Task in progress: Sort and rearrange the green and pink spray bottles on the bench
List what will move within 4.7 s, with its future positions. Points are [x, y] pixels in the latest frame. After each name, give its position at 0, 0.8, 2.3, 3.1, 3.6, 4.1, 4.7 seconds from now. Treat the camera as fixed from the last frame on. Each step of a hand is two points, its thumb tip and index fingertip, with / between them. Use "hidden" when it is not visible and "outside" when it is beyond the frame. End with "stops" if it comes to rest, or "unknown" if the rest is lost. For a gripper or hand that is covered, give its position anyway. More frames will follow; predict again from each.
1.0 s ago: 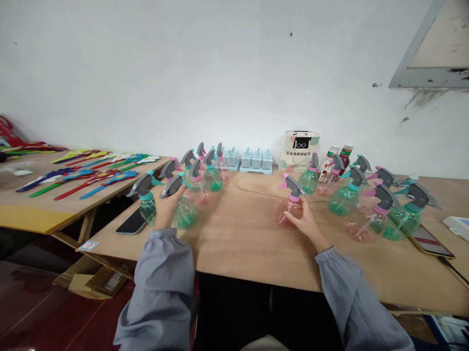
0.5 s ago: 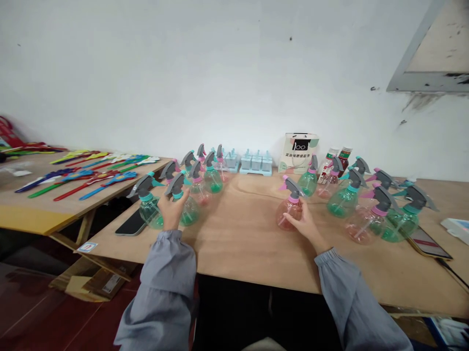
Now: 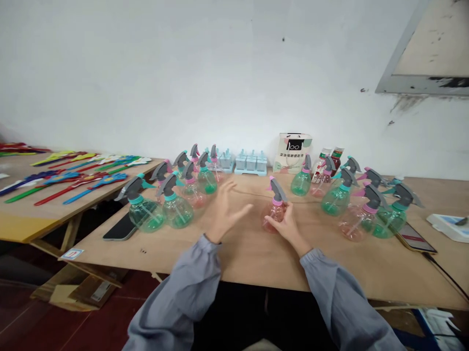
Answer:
pink spray bottle with pink collar: [275, 210] [247, 211] [257, 221] [255, 219] [234, 205] [235, 195] [233, 169]
green spray bottle with pink collar: [302, 179] [302, 178] [290, 207] stops
left hand: [248, 205]/[234, 184] [247, 188]/[249, 183] [250, 201]/[253, 196] [248, 201]/[250, 198] [240, 187]/[240, 186] [241, 204]/[229, 191] [238, 175]/[229, 167]
right hand: [265, 216]/[280, 200] [293, 176]/[308, 168] [284, 212]/[295, 199] stops

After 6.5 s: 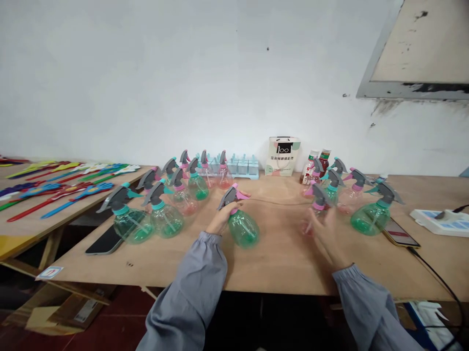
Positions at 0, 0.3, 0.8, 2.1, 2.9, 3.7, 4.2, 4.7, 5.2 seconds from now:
green spray bottle with pink collar: [241, 221] [242, 226] [242, 231] [235, 221] [211, 196] [217, 183] stops
pink spray bottle with pink collar: [315, 214] [280, 215] [280, 216] [281, 216] [280, 217] [279, 216] [261, 216] [244, 219] [241, 221]
green spray bottle with teal collar: [329, 193] [329, 193] [329, 193] [329, 193] [329, 193] [329, 193] [329, 193] [326, 196] [297, 206]
left hand: [242, 204]/[245, 195] [240, 208]/[245, 197] [240, 210]/[244, 203] [232, 202]/[232, 202] [217, 185]/[208, 182] [229, 183]/[207, 175] [278, 210]/[259, 186] [249, 197]/[250, 191] [238, 201]/[242, 190]
right hand: [310, 209]/[319, 205] [274, 209]/[279, 206] [275, 211]/[279, 206] [275, 211]/[279, 207] [275, 212]/[279, 207] [275, 212]/[278, 208] [260, 224]/[260, 207] [321, 193]/[342, 188] [292, 207]/[305, 197]

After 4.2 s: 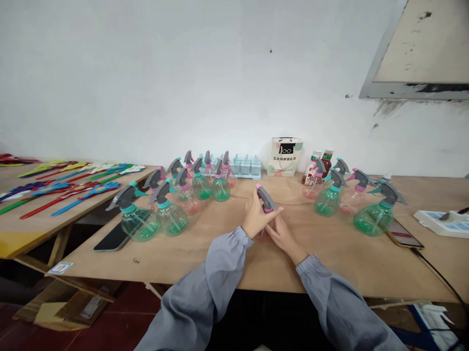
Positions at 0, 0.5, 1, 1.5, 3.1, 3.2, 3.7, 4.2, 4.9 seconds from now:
pink spray bottle with pink collar: [264, 215] [246, 218] [244, 220] [247, 223] [222, 210] [211, 207] [210, 200] stops
green spray bottle with teal collar: [329, 198] [328, 196] [300, 205] [288, 212] [287, 212] [287, 212] [287, 212] [287, 212] [269, 217]
left hand: [281, 209]/[261, 185] [252, 197]/[253, 190] [241, 200]/[244, 190] [240, 202]/[243, 196] [225, 186]/[222, 191] [216, 183]/[210, 192] [217, 186]/[214, 185] [216, 185]/[213, 190] [281, 213]/[263, 189]
right hand: [263, 223]/[262, 207] [323, 193]/[344, 188] [294, 207]/[307, 197] [283, 214]/[293, 202] [283, 215]/[292, 203] [283, 215]/[291, 204] [283, 215]/[291, 203] [282, 215]/[291, 203] [264, 224]/[274, 209]

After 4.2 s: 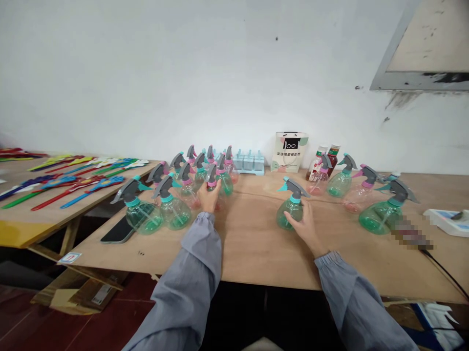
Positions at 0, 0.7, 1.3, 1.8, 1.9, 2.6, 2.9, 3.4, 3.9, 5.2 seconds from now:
green spray bottle with teal collar: [291, 209] [272, 213] [252, 216] [250, 219] [250, 221] [253, 229] [255, 228] [257, 228] [256, 226] hidden
pink spray bottle with pink collar: [319, 177] [319, 177] [318, 178] [311, 185] [308, 190] [297, 210] stops
left hand: [219, 180]/[216, 185] [284, 209]/[266, 185] [258, 194]/[256, 184] [257, 199]/[262, 191] [255, 199]/[261, 191] [251, 201]/[257, 196] [252, 201]/[257, 198] [254, 203]/[261, 197] [252, 201]/[256, 198] unknown
right hand: [286, 211]/[295, 199] [267, 219]/[278, 205] [314, 176]/[332, 175] [302, 189]/[317, 182] [299, 195]/[313, 186] [287, 217]/[301, 203] stops

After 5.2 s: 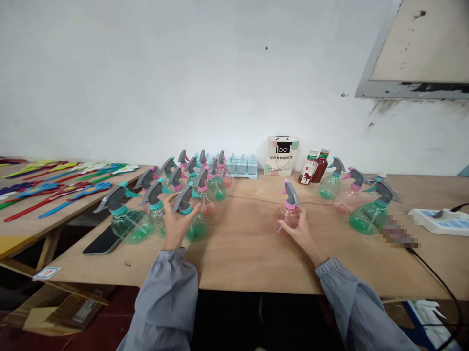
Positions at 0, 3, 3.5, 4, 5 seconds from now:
pink spray bottle with pink collar: [289, 214] hidden [263, 226] [239, 216] [242, 175]
green spray bottle with teal collar: [371, 214] [293, 213] [293, 213] [292, 213] [286, 218]
right hand: [280, 221]/[292, 206] [290, 212]/[296, 200] [289, 212]/[296, 200] [289, 213]/[295, 201] [283, 218]/[288, 205]

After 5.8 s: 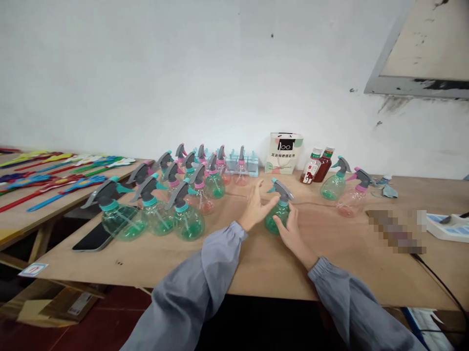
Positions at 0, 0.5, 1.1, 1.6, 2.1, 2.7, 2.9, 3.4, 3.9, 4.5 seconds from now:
green spray bottle with teal collar: [278, 213] [251, 217] [253, 221] [254, 233] [256, 233] [255, 233] [255, 231] [242, 215] [238, 208] [236, 183]
pink spray bottle with pink collar: [353, 197] [353, 197] [316, 203] [297, 209] stops
left hand: [275, 196]/[264, 179] [257, 203]/[257, 193] [253, 200]/[258, 193] [250, 207]/[254, 204] [252, 208]/[258, 202] [253, 207]/[257, 207] [254, 207]/[259, 203] [248, 196]/[251, 191] [248, 217]/[236, 199] [243, 187]/[232, 173]
right hand: [277, 216]/[286, 200] [308, 205]/[322, 191] [310, 199]/[321, 193] [288, 209]/[297, 199] stops

